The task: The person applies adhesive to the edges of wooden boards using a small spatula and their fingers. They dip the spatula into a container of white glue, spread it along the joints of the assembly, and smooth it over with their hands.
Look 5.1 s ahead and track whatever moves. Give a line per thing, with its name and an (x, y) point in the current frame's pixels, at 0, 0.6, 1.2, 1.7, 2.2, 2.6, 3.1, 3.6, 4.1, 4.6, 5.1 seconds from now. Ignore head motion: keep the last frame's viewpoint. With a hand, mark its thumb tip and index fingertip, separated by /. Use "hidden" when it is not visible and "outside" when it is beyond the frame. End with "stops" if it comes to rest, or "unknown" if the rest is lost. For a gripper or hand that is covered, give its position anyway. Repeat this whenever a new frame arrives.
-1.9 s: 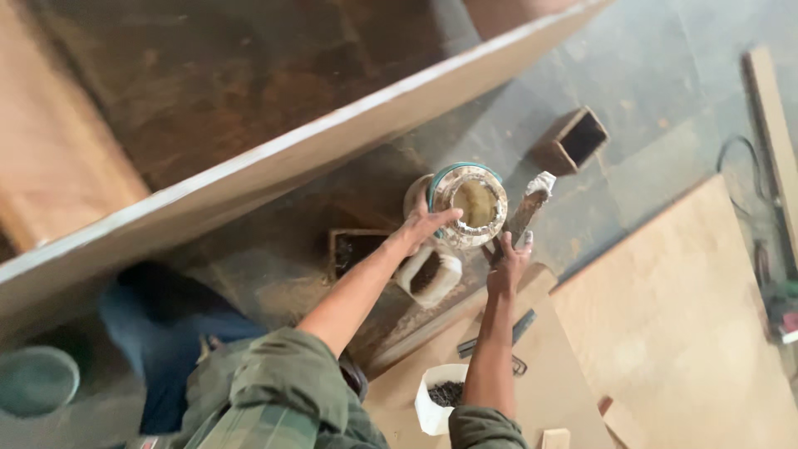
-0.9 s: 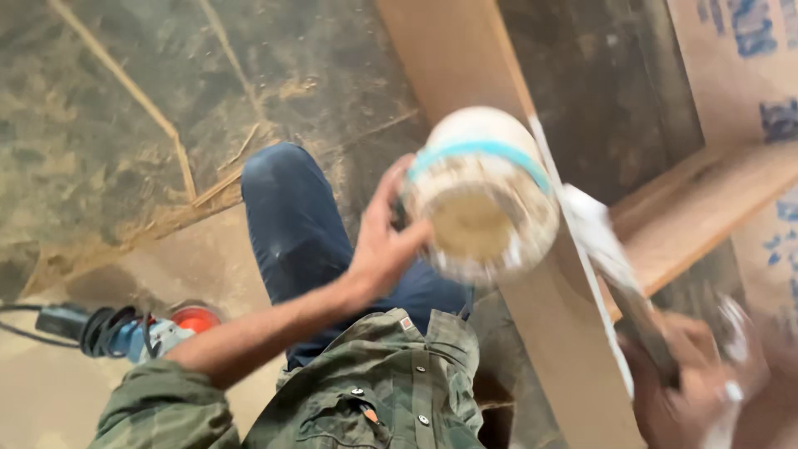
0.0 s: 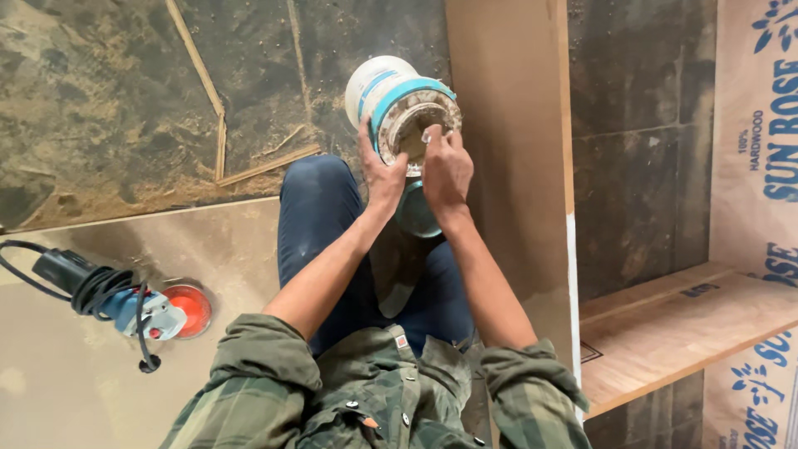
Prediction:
white glue tub with teal handle: (403, 115) (403, 103) (394, 78) stops
flat glue spatula: (430, 135) (436, 126) (422, 123) (378, 104) (369, 108) stops
left hand: (401, 152)/(366, 113) (402, 136)/(364, 93) (403, 133)/(399, 135) (361, 124)/(364, 126) (354, 119)/(356, 118) (359, 116)/(354, 112) (364, 117)/(364, 118) (360, 118)/(362, 117) (358, 120)/(358, 119) stops
right hand: (432, 150)/(429, 135) (431, 125)/(460, 115) (435, 154)/(454, 152) (401, 100)/(425, 73) (406, 93)/(425, 67) (422, 103)/(444, 83) (519, 226)/(573, 226) (513, 198)/(582, 202) (511, 162)/(580, 150) (513, 191)/(593, 205) (501, 140)/(574, 133)

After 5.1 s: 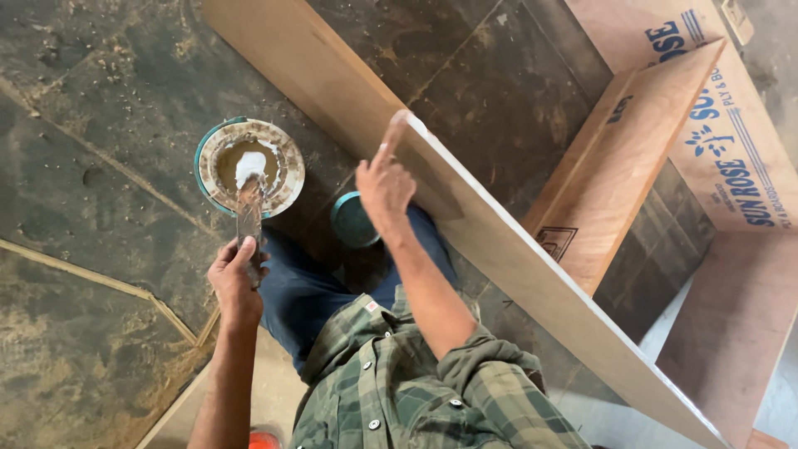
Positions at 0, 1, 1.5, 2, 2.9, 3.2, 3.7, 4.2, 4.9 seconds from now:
flat glue spatula: (249, 212) (252, 210) (251, 206) (248, 157) (248, 157) (248, 157) (248, 157) (248, 157) hidden
left hand: (249, 241)/(248, 237) (247, 240)/(249, 235) (248, 231)/(243, 220) (233, 189)/(175, 156) outside (182, 20)/outside (155, 174)/(142, 151) (269, 28)/outside outside
right hand: (368, 163)/(415, 119) (303, 112)/(346, 63) (289, 80)/(350, 34) (276, 67)/(313, 8) (258, 22)/outside (256, 39)/outside outside (326, 22)/outside (305, 3)/outside

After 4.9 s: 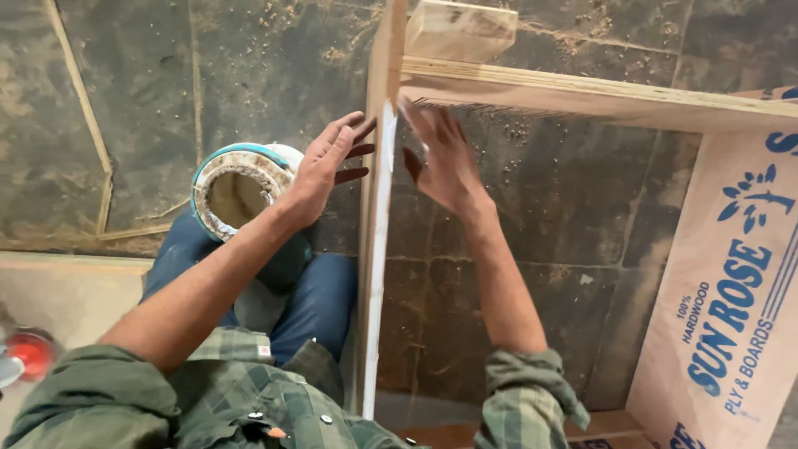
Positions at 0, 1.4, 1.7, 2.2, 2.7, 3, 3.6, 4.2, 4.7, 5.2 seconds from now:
flat glue spatula: hidden hidden hidden (215, 201) (140, 234) (157, 232) (160, 232) hidden hidden hidden
left hand: (346, 130)/(363, 116) (228, 206)/(224, 185) (246, 208)/(247, 197) (192, 212)/(185, 204) (62, 252)/(50, 250) (74, 258)/(61, 254) (120, 262)/(101, 241) (217, 211)/(208, 179) (411, 85)/(408, 15) (342, 47)/outside
right hand: (409, 155)/(404, 106) (432, 137)/(413, 74) (446, 230)/(452, 177) (269, 333)/(295, 300) (213, 264)/(237, 232) (214, 224)/(259, 195) (251, 242)/(273, 212) (438, 156)/(494, 102) (446, 133)/(459, 83) (423, 109)/(449, 72)

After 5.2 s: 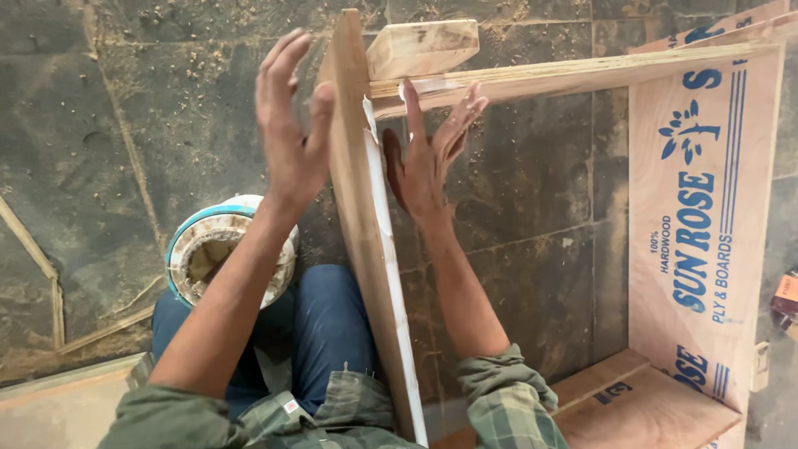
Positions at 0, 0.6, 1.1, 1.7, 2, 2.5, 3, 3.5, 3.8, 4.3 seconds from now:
flat glue spatula: hidden (220, 273) (220, 273) (220, 273) (220, 273) (220, 273) (214, 279) (208, 284) hidden hidden
left hand: (326, 87)/(302, 38) (279, 192)/(262, 157) (273, 218)/(259, 187) (287, 239)/(273, 208) (291, 248)/(278, 217) (308, 260)/(300, 229) (258, 272)/(239, 245) (210, 307)/(183, 291) (219, 281)/(215, 275) (229, 268)/(229, 267)
right hand: (400, 125)/(422, 85) (418, 140)/(416, 82) (408, 130)/(376, 95) (397, 130)/(353, 111) (406, 147)/(383, 110) (409, 175)/(383, 142) (464, 132)/(497, 83) (450, 181)/(471, 152) (445, 308)/(456, 267) (271, 320)/(316, 281)

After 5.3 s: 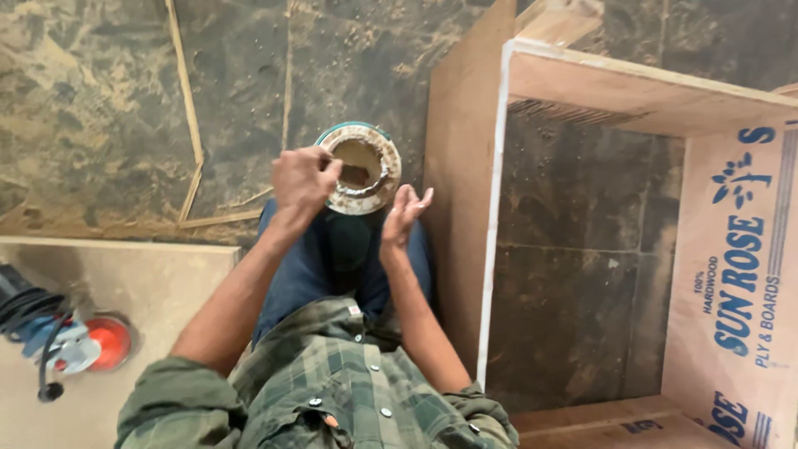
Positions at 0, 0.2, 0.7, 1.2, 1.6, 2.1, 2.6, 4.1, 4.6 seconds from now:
flat glue spatula: (349, 173) (298, 181) (294, 197) (293, 191) (327, 180) hidden hidden hidden hidden
left hand: (339, 162)/(329, 160) (270, 179)/(263, 177) (246, 211)/(245, 211) (246, 198)/(245, 200) (321, 182)/(307, 178) (598, 87)/(601, 70) (705, 89)/(753, 83) (738, 92)/(793, 78) (738, 93)/(786, 83)
right hand: (404, 189)/(430, 188) (403, 195)/(429, 182) (353, 187)/(360, 153) (368, 193)/(367, 163) (382, 189)/(405, 173) (666, 219)/(626, 175) outside (765, 123)/outside (775, 120)/outside

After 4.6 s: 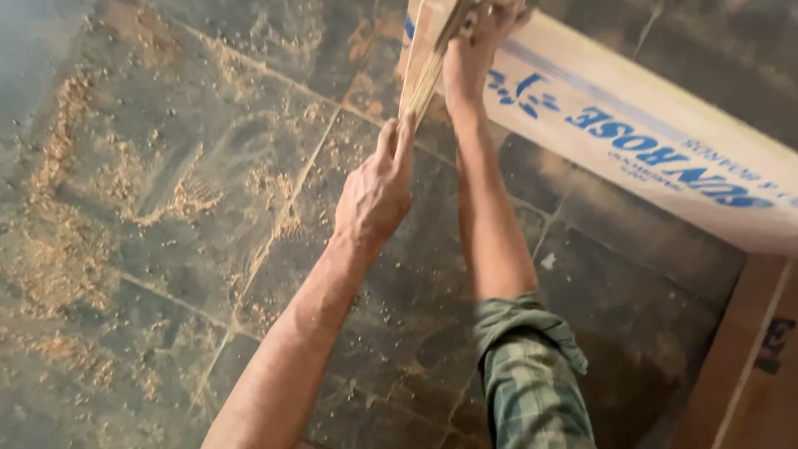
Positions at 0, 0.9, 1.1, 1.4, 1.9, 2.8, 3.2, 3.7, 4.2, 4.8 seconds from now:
left hand: (388, 177)/(401, 110) (390, 156)/(406, 102) (389, 157)/(405, 107) (392, 151)/(405, 105) (395, 157)/(406, 102) (385, 153)/(365, 90) (379, 166)/(372, 89) (382, 163)/(380, 89) stops
right hand: (464, 20)/outside (453, 50)/outside (451, 28)/outside (464, 61)/outside (433, 125)/(442, 52) (409, 194)/(396, 154) (495, 68)/outside (485, 89)/(457, 10) (484, 90)/(449, 36) (462, 124)/(439, 47)

